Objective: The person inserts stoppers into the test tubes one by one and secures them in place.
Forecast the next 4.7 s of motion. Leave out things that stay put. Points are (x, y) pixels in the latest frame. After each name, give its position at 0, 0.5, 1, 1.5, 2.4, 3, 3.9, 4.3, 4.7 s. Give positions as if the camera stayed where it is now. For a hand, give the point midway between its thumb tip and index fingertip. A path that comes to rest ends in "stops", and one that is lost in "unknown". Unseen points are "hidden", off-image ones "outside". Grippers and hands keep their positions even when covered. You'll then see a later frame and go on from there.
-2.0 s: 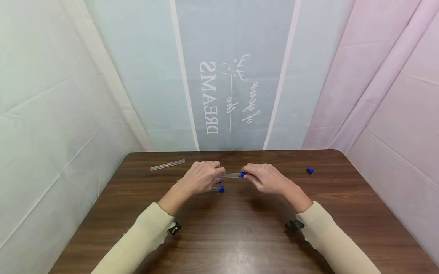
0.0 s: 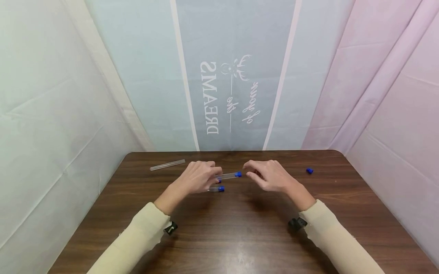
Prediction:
clear test tube: (219, 177) (222, 178) (221, 179) (221, 178) (225, 174) (219, 170) (199, 171) (189, 169) (190, 170)
blue stopper: (239, 174) (241, 175) (241, 176) (240, 175) (246, 169) (239, 165) (219, 164) (209, 162) (210, 164)
left hand: (221, 180) (224, 181) (225, 181) (224, 180) (224, 177) (218, 173) (197, 174) (186, 173) (186, 174)
right hand: (249, 173) (245, 179) (245, 180) (245, 180) (251, 173) (257, 169) (289, 164) (302, 161) (306, 159)

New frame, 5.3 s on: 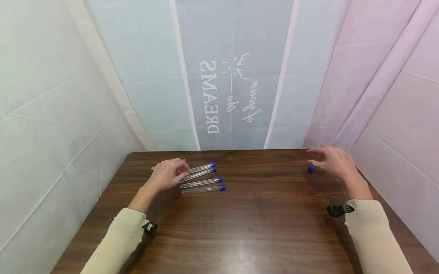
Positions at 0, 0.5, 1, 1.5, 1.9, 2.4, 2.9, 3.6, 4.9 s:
clear test tube: (193, 170) (197, 175) (196, 178) stops
blue stopper: (213, 165) (216, 169) (216, 174) stops
blue stopper: (311, 169) (311, 169) (310, 170) (310, 169) (310, 169) (311, 169) (309, 169) (308, 163) (288, 160)
left hand: (190, 174) (195, 177) (196, 179) (196, 182) (198, 182) (197, 182) (197, 181) (191, 173) (172, 164)
right hand: (314, 158) (314, 167) (315, 172) (315, 172) (316, 171) (317, 171) (316, 171) (313, 166) (293, 163)

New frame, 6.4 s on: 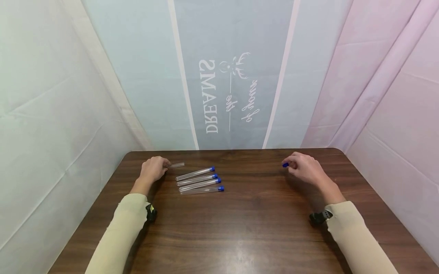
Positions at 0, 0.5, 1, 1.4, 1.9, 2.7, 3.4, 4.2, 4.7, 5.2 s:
clear test tube: (167, 167) (167, 167) (166, 166) (166, 160) (165, 158) (166, 161) (166, 162) (179, 163) (189, 164) (198, 169)
blue stopper: (285, 164) (284, 165) (286, 160) (288, 157) (290, 152) (289, 153) (290, 153) (284, 155) (276, 157) (269, 161)
left hand: (169, 167) (169, 168) (168, 166) (168, 162) (166, 159) (167, 162) (167, 163) (180, 165) (191, 166) (202, 170)
right hand: (291, 168) (289, 167) (291, 163) (293, 159) (295, 155) (294, 155) (295, 154) (290, 156) (281, 159) (273, 162)

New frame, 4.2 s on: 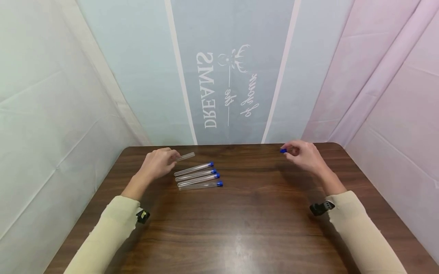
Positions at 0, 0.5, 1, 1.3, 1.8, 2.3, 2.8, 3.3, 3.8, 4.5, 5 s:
clear test tube: (177, 159) (187, 160) (197, 165) (202, 167) (207, 167) (209, 166) (213, 168) (216, 168) (220, 170) stops
blue stopper: (283, 151) (275, 153) (268, 157) (264, 157) (260, 158) (256, 160) (250, 163) (247, 163) (244, 165) stops
left hand: (178, 161) (189, 162) (200, 167) (205, 168) (211, 168) (213, 168) (217, 170) (221, 170) (224, 172) stops
right hand: (289, 153) (280, 155) (273, 159) (269, 159) (264, 161) (260, 162) (253, 165) (251, 165) (249, 168) (247, 169) (245, 169)

